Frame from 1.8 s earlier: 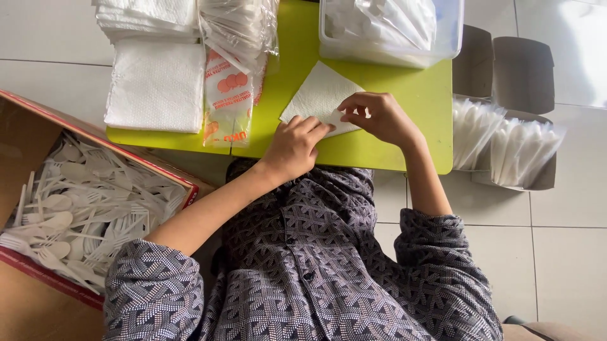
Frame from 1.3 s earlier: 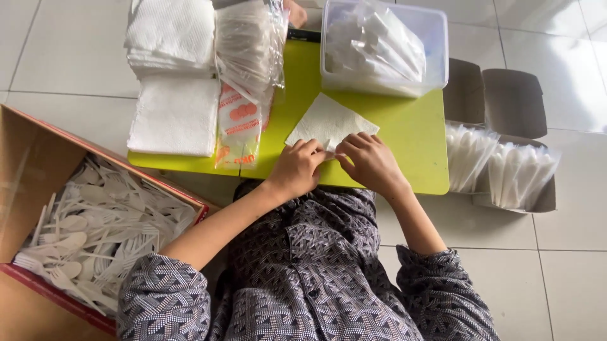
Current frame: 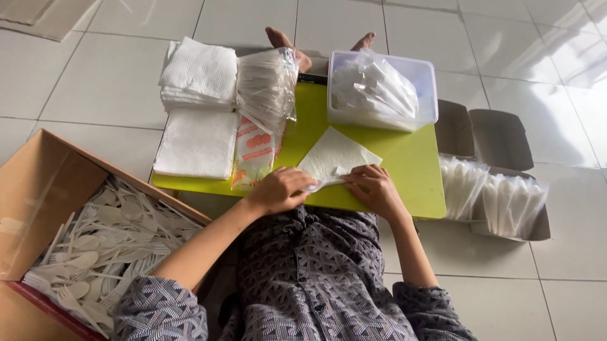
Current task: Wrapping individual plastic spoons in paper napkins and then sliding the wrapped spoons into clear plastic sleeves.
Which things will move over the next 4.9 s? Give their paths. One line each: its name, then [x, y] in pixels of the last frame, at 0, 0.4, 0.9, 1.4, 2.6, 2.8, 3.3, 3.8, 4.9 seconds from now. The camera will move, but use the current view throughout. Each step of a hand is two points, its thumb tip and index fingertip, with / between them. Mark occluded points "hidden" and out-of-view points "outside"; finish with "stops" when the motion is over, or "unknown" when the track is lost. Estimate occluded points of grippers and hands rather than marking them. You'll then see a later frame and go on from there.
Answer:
left hand: [306, 190]/[314, 182] [307, 181]/[311, 177] [311, 183]/[311, 167] [304, 170]/[307, 158] [298, 154]/[297, 145] [293, 172]/[296, 152] [299, 160]/[297, 152] [302, 160]/[301, 161] [303, 159]/[302, 159]
right hand: [346, 185]/[345, 180] [353, 184]/[344, 177] [351, 179]/[346, 177] [356, 177]/[354, 172] [361, 173]/[360, 169] [361, 173]/[360, 168] [363, 175]/[360, 162] [367, 174]/[365, 164] [372, 175]/[364, 163]

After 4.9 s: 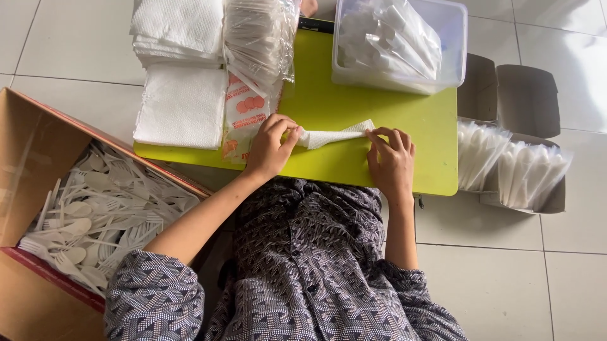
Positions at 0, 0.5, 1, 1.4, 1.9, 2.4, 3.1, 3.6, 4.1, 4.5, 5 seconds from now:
white paper napkin: [332, 136] [328, 135] [327, 128] [327, 126] [327, 127] [326, 127] [325, 132] [321, 131] [309, 121] [300, 104] [300, 115]
white plastic spoon and fork: [303, 138] [297, 136] [297, 127] [300, 126] [296, 128] [296, 129] [293, 127] [289, 122] [284, 106] [300, 74] [296, 94]
left hand: [299, 129]/[298, 129] [299, 145]/[300, 123] [291, 135]/[291, 119] [296, 132]/[292, 128] [290, 139]/[295, 121] [285, 136]/[294, 120] [291, 124]/[294, 126] [278, 112]/[285, 111] [276, 111]/[277, 98] [227, 97]/[232, 82] [245, 163]/[246, 149]
right hand: [374, 147]/[366, 134] [371, 148]/[363, 132] [370, 149]/[363, 129] [372, 146]/[363, 124] [372, 132]/[367, 129] [367, 137]/[365, 130] [374, 138]/[373, 132] [365, 148]/[367, 144] [342, 148]/[341, 144] [297, 162]/[295, 156] [298, 165]/[299, 160]

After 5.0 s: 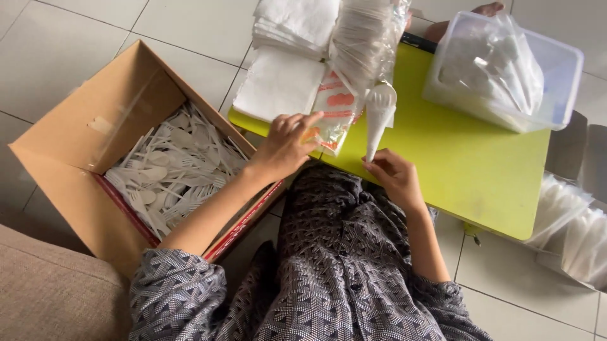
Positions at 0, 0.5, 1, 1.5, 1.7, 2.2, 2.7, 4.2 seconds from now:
white paper napkin: [378, 119] [380, 131] [410, 120] [422, 110] [419, 127] [403, 132] [410, 132] [413, 138]
white plastic spoon and fork: [381, 98] [384, 114] [431, 105] [444, 90] [448, 114] [426, 119] [438, 114] [448, 128]
clear plastic sleeve: hidden [327, 144] [348, 189] [352, 179] [349, 180] [344, 181] [347, 179] [346, 177]
left hand: [312, 154]/[316, 141] [306, 159]/[314, 148] [360, 200]/[355, 199] [351, 172]/[357, 159] [349, 170]/[360, 154] [348, 167]/[355, 162] [360, 169]/[360, 150] [354, 153]/[354, 152]
right hand: [364, 167]/[366, 162] [364, 170]/[363, 165] [373, 155]/[375, 150] [373, 153]/[375, 148] [369, 156]/[371, 151] [361, 165]/[363, 158] [364, 166]/[363, 160] [463, 130]/[448, 125]

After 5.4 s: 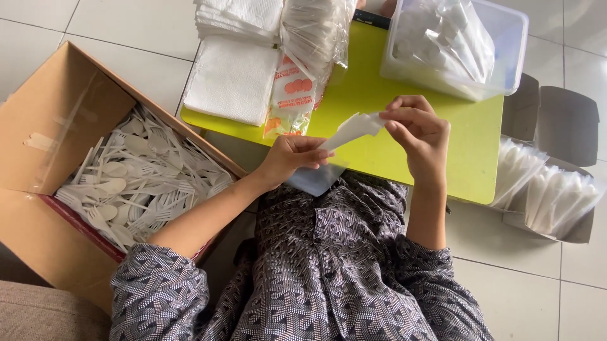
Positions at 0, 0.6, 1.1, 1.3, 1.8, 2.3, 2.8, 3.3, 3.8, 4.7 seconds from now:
white paper napkin: [349, 131] [339, 143] [342, 147] [331, 148] [329, 141] [321, 151] [313, 161] [344, 120] [451, 21] [432, 6]
white plastic spoon and fork: [372, 122] [359, 130] [356, 140] [346, 136] [346, 133] [335, 138] [317, 146] [337, 100] hidden hidden
clear plastic sleeve: [314, 174] [314, 175] [315, 172] [309, 175] [311, 169] [306, 176] [312, 174] [349, 124] [455, 24] [433, 9]
left hand: [328, 154]/[329, 145] [328, 156]/[330, 141] [331, 161]/[333, 142] [330, 156]/[330, 138] [329, 152]/[330, 132] [330, 151]/[329, 136] [317, 136]/[319, 124] [336, 85]/[325, 81] [427, 5]/[418, 3] outside
right hand: [386, 119]/[383, 113] [369, 125]/[368, 111] [366, 130]/[366, 123] [362, 134]/[362, 125] [359, 126]/[362, 121] [347, 136]/[348, 117] [334, 131]/[323, 129] [368, 160]/[368, 151] [499, 45]/[498, 41] [446, 42]/[448, 46]

